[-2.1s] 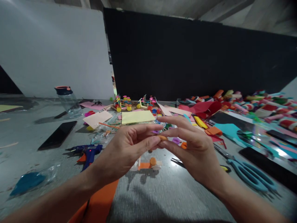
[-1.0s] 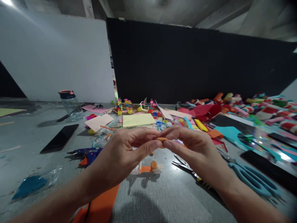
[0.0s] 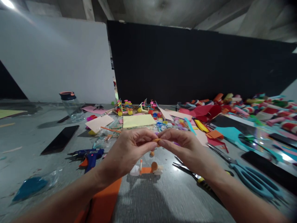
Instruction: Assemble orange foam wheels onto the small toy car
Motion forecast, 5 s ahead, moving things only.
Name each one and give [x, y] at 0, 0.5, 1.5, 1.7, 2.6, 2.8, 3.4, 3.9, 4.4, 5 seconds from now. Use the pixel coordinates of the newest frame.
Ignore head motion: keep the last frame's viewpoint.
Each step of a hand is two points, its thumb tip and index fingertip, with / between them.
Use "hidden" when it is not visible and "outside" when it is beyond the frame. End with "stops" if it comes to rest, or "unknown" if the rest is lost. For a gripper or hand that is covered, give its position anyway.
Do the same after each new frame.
flat oval orange foam clay piece: [156, 141] [158, 141] [159, 143] [157, 141] [153, 136] [154, 137] [159, 143] [159, 143] [160, 145] [162, 149]
left hand: [161, 143]/[162, 142] [162, 143]/[164, 141] [159, 145]/[160, 147] [157, 145]/[160, 146] [157, 141]/[159, 132] [157, 142]/[158, 134] [159, 140]/[161, 139] [159, 139]/[160, 138] [160, 138]/[160, 141] [162, 144]/[164, 156]
right hand: [158, 142]/[158, 146] [157, 142]/[157, 147] [156, 147]/[157, 149] [158, 144]/[157, 148] [164, 141]/[153, 131] [164, 143]/[154, 131] [161, 148]/[158, 141] [160, 148]/[157, 141] [160, 149]/[157, 142] [160, 153]/[156, 144]

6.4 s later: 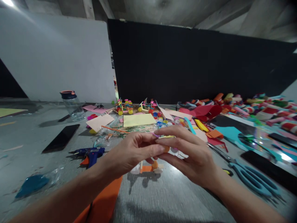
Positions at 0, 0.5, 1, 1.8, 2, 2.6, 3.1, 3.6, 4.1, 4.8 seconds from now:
flat oval orange foam clay piece: [165, 149] [166, 146] [169, 149] [169, 150] [169, 150] [168, 150] [168, 151] [169, 151] [170, 151] [169, 161]
left hand: [167, 148]/[168, 154] [164, 142]/[160, 155] [167, 149]/[164, 158] [169, 152]/[170, 156] [169, 151]/[170, 158] [170, 153]/[169, 158] [170, 154]/[168, 160] [168, 151]/[166, 161] [168, 151]/[167, 161] [161, 175]/[165, 153]
right hand: [159, 154]/[156, 145] [163, 152]/[161, 143] [168, 155]/[165, 145] [170, 152]/[170, 156] [170, 154]/[169, 155] [169, 151]/[173, 159] [170, 150]/[169, 156] [172, 147]/[168, 147] [167, 158]/[165, 147] [167, 165]/[167, 165]

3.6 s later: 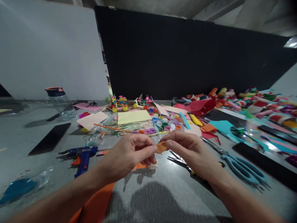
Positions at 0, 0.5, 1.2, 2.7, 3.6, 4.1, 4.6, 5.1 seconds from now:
flat oval orange foam clay piece: [161, 147] [162, 148] [163, 158] [156, 161] [159, 163] [158, 161] [157, 159] [156, 157]
left hand: [160, 148]/[158, 158] [160, 148]/[159, 158] [154, 172]/[159, 149] [156, 165]/[158, 152] [159, 163]/[161, 158] [159, 163]/[163, 158] [158, 165]/[163, 158] [153, 160]/[155, 139]
right hand: [164, 143]/[160, 144] [160, 155]/[157, 144] [161, 161]/[160, 161] [162, 157]/[162, 159] [158, 159]/[161, 167] [157, 159]/[157, 165] [156, 160]/[158, 168] [157, 159]/[156, 154]

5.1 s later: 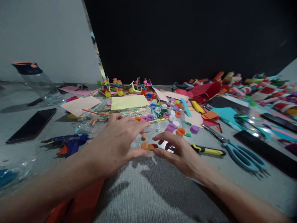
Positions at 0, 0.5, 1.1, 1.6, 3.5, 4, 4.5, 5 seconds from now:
left hand: [149, 151]/[152, 127] [145, 146]/[146, 126] [88, 71]/[94, 96] [99, 86]/[102, 96] unknown
right hand: [154, 149]/[153, 143] [151, 152]/[149, 146] [168, 133]/[164, 136] [148, 133]/[147, 135] unknown

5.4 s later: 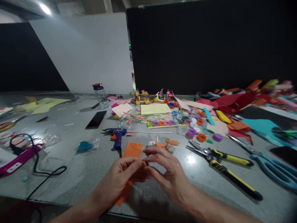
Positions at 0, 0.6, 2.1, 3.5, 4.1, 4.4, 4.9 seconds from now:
left hand: [144, 160]/[148, 169] [144, 165]/[146, 163] [146, 164]/[149, 160] [145, 162]/[149, 157] [139, 167]/[149, 168] [138, 170]/[148, 167] [149, 163]/[149, 164]
right hand: [147, 168]/[143, 164] [146, 164]/[144, 165] [147, 163]/[149, 166] [149, 162]/[148, 168] [146, 163]/[151, 171] [147, 162]/[151, 170] [148, 163]/[148, 172]

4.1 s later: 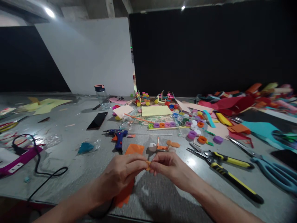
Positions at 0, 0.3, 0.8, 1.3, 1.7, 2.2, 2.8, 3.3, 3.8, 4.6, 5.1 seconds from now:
small orange foam clay lump: [148, 166] [149, 165] [147, 162] [149, 162] [149, 160] [146, 156] [147, 158] [151, 165] [154, 164] [155, 166] [151, 160]
left hand: [141, 169]/[151, 169] [139, 171]/[150, 168] [151, 165]/[150, 165] [151, 165]/[151, 166] [152, 163]/[153, 162] [148, 154]/[150, 156] [150, 156]/[151, 157] [153, 165]/[155, 168] [153, 161]/[155, 168] [154, 163]/[152, 175] [152, 166]/[154, 163]
right hand: [148, 164]/[153, 172] [149, 163]/[153, 172] [149, 164]/[150, 173] [152, 164]/[152, 169] [152, 161]/[153, 170] [154, 164]/[145, 149] [152, 169]/[145, 149] [149, 171]/[148, 160] [152, 169]/[151, 160] [153, 171]/[150, 162] [153, 163]/[151, 164]

